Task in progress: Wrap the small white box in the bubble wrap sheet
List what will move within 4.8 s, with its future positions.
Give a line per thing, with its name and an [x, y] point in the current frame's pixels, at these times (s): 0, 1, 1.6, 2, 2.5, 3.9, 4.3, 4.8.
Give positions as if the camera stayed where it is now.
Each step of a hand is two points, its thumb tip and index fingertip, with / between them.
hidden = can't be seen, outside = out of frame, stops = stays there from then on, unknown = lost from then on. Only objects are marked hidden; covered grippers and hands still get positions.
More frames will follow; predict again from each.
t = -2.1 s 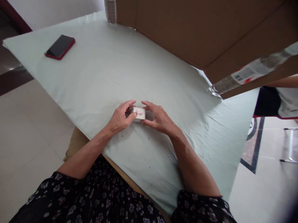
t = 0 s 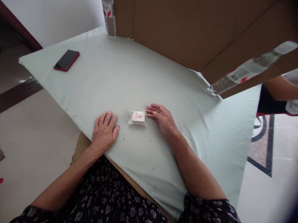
bubble wrap sheet: [137, 118] [139, 118] [139, 119] [138, 118] [140, 111] [142, 110] stops
left hand: [117, 127]/[118, 116] [131, 116]/[140, 99] [133, 124]/[143, 105] [133, 124]/[144, 103] [136, 121]/[143, 96] [136, 109]/[140, 105] [134, 106]/[133, 104] [127, 106]/[126, 108]
right hand: [152, 112]/[150, 106] [138, 125]/[142, 104] [140, 125]/[143, 110] [142, 117]/[140, 117] [147, 100]/[145, 104] [146, 108]/[149, 109] [157, 106]/[157, 111] [157, 104]/[157, 108]

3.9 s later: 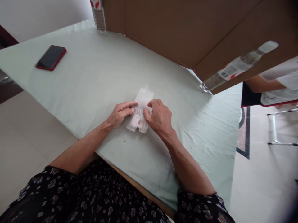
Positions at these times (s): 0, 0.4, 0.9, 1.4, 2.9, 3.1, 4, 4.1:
small white box with red logo: [139, 123] [139, 123] [139, 123] [139, 123] [174, 110] [178, 114] stops
bubble wrap sheet: [141, 110] [143, 109] [142, 108] [139, 103] [137, 114] [138, 114] [136, 113] [135, 113]
left hand: [135, 110]/[138, 105] [133, 107]/[131, 105] [125, 107]/[124, 109] [118, 102]/[120, 98] [131, 130]/[137, 108] [131, 131]/[137, 108] [127, 120]/[128, 103] [123, 119]/[128, 102]
right hand: [145, 108]/[147, 109] [155, 105]/[156, 110] [155, 103]/[155, 107] [155, 104]/[157, 98] [171, 112]/[176, 103] [173, 113]/[177, 103] [135, 131]/[140, 111] [134, 132]/[139, 112]

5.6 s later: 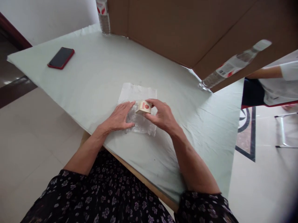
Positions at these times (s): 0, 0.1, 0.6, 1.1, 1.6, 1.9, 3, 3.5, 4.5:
small white box with red logo: [144, 108] [139, 110] [140, 110] stops
bubble wrap sheet: [138, 109] [137, 109] [137, 109] [137, 109] [137, 109] [138, 104] stops
left hand: [133, 124]/[135, 102] [133, 124]/[135, 102] [133, 124]/[136, 102] [125, 134]/[132, 118] [130, 122]/[131, 123] [132, 115]/[132, 117] [138, 109]/[135, 112] stops
right hand: [145, 113]/[144, 103] [141, 115]/[138, 105] [139, 116]/[138, 105] [139, 116]/[139, 106] [139, 117]/[139, 106] [149, 113]/[145, 104] [144, 111]/[145, 113] [142, 110]/[145, 114] [153, 113]/[152, 110]

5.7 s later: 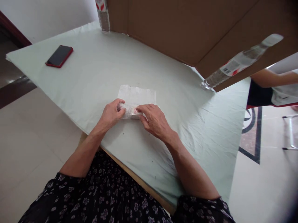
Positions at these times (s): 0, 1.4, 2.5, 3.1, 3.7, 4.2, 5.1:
small white box with red logo: [136, 112] [135, 114] hidden hidden [140, 112] stops
bubble wrap sheet: [137, 103] [137, 103] [142, 102] [144, 102] [143, 103] [145, 104] [143, 103]
left hand: [124, 109]/[125, 104] [123, 109]/[121, 109] [134, 105]/[129, 107] [133, 108]/[135, 110] [135, 112]/[138, 112] [136, 112]/[140, 112] [138, 114]/[140, 115]
right hand: [141, 115]/[135, 111] [139, 116]/[132, 114] [140, 116]/[133, 113] [145, 116]/[136, 114] [151, 111]/[144, 110] [152, 114]/[159, 106] [146, 108]/[154, 97]

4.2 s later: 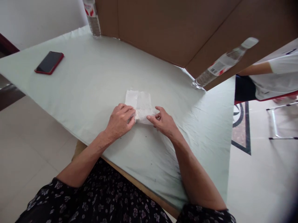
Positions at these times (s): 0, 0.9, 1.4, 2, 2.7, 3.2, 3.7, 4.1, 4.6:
small white box with red logo: [137, 115] [138, 115] hidden hidden hidden hidden hidden hidden [131, 118]
bubble wrap sheet: [140, 107] [138, 106] [133, 105] [131, 103] [133, 105] [133, 105] [134, 103] [134, 108] [133, 117]
left hand: [131, 116]/[136, 115] [133, 117]/[135, 118] [133, 117]/[136, 115] [134, 115]/[134, 113] [133, 115]/[138, 113] [135, 116]/[140, 112] [134, 116]/[138, 112] [132, 115]/[126, 105] [129, 121]/[132, 115]
right hand: [147, 116]/[153, 107] [142, 111]/[148, 99] [136, 110]/[142, 99] [139, 121]/[134, 103] [143, 100]/[141, 95] [132, 96]/[137, 96] [134, 90]/[136, 94] [136, 102]/[137, 105] [136, 119]/[134, 120]

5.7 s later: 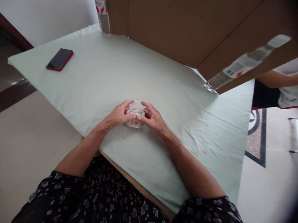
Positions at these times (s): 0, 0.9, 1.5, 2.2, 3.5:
small white box with red logo: [135, 121] [134, 122] [136, 120] [136, 116] [136, 115]
left hand: [136, 114]/[136, 103] [136, 116]/[134, 101] [136, 113]/[134, 100] [135, 112]/[133, 99] [131, 109]/[132, 98]
right hand: [136, 116]/[138, 102] [135, 121]/[134, 107] [136, 117]/[140, 102] [139, 106]/[139, 101] [136, 125]/[140, 98]

